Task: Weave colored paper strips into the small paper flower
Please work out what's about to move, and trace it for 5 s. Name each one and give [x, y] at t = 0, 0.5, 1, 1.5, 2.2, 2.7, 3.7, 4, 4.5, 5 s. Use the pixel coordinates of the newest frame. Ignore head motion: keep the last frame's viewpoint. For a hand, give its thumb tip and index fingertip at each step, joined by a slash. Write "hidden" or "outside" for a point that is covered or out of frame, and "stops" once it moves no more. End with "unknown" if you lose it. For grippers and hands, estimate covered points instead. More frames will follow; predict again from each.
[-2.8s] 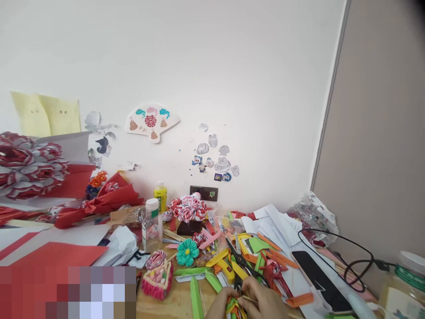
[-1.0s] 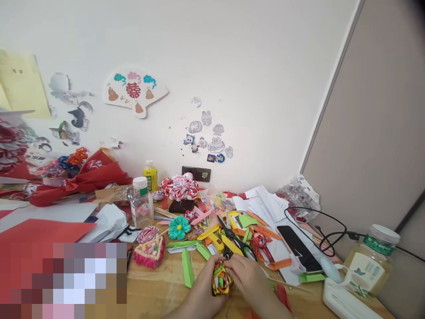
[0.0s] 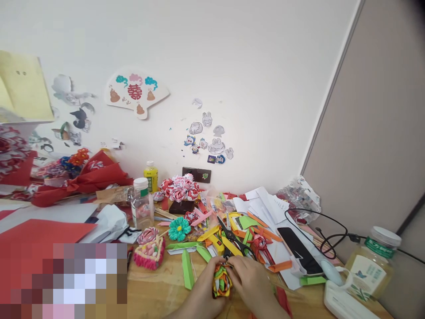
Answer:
small multicolored paper flower: [222, 281] [222, 281] [222, 280] [220, 279] [212, 268] [217, 273] [217, 270] stops
thin wooden stick: [271, 287] hidden hidden hidden [263, 285] [267, 284] hidden hidden [265, 291] [263, 291]
left hand: [219, 297]/[228, 263] [218, 298]/[227, 262] [218, 298]/[227, 261] [220, 294]/[223, 266] [221, 278]/[216, 248] [216, 284]/[225, 258] stops

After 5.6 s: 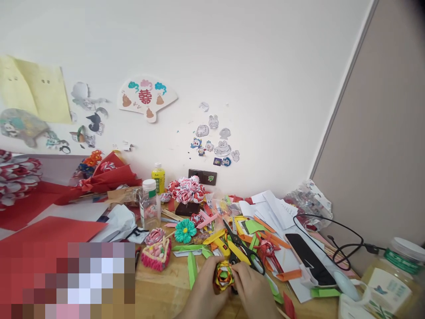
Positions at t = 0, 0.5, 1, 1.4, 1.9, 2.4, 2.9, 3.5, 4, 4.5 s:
thin wooden stick: [274, 304] [273, 304] [275, 300] [275, 300] [276, 302] [276, 302] [276, 303] [275, 305] [279, 301] [284, 297]

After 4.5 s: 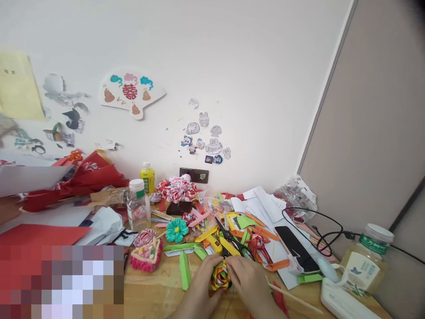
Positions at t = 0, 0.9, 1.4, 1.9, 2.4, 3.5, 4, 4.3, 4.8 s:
small multicolored paper flower: [220, 276] [222, 275] [222, 277] [220, 274] [220, 275] [220, 272] [211, 268] [216, 275] [218, 279]
thin wooden stick: [272, 286] [268, 281] [267, 280] [269, 280] [265, 275] [267, 279] [262, 281] [261, 277] [263, 280]
left hand: [216, 290]/[226, 261] [217, 290]/[226, 261] [217, 291]/[226, 263] [214, 288]/[224, 260] [213, 288]/[224, 260] [213, 289]/[219, 254] [215, 276]/[217, 255] [211, 285]/[218, 252] [209, 291]/[223, 260]
right hand: [231, 262]/[226, 268] [232, 260]/[231, 268] [232, 262]/[225, 265] [231, 263]/[226, 267] [229, 268]/[227, 268] [234, 261]/[227, 261] [227, 270]/[220, 269] [230, 265]/[222, 266] [230, 267]/[224, 270]

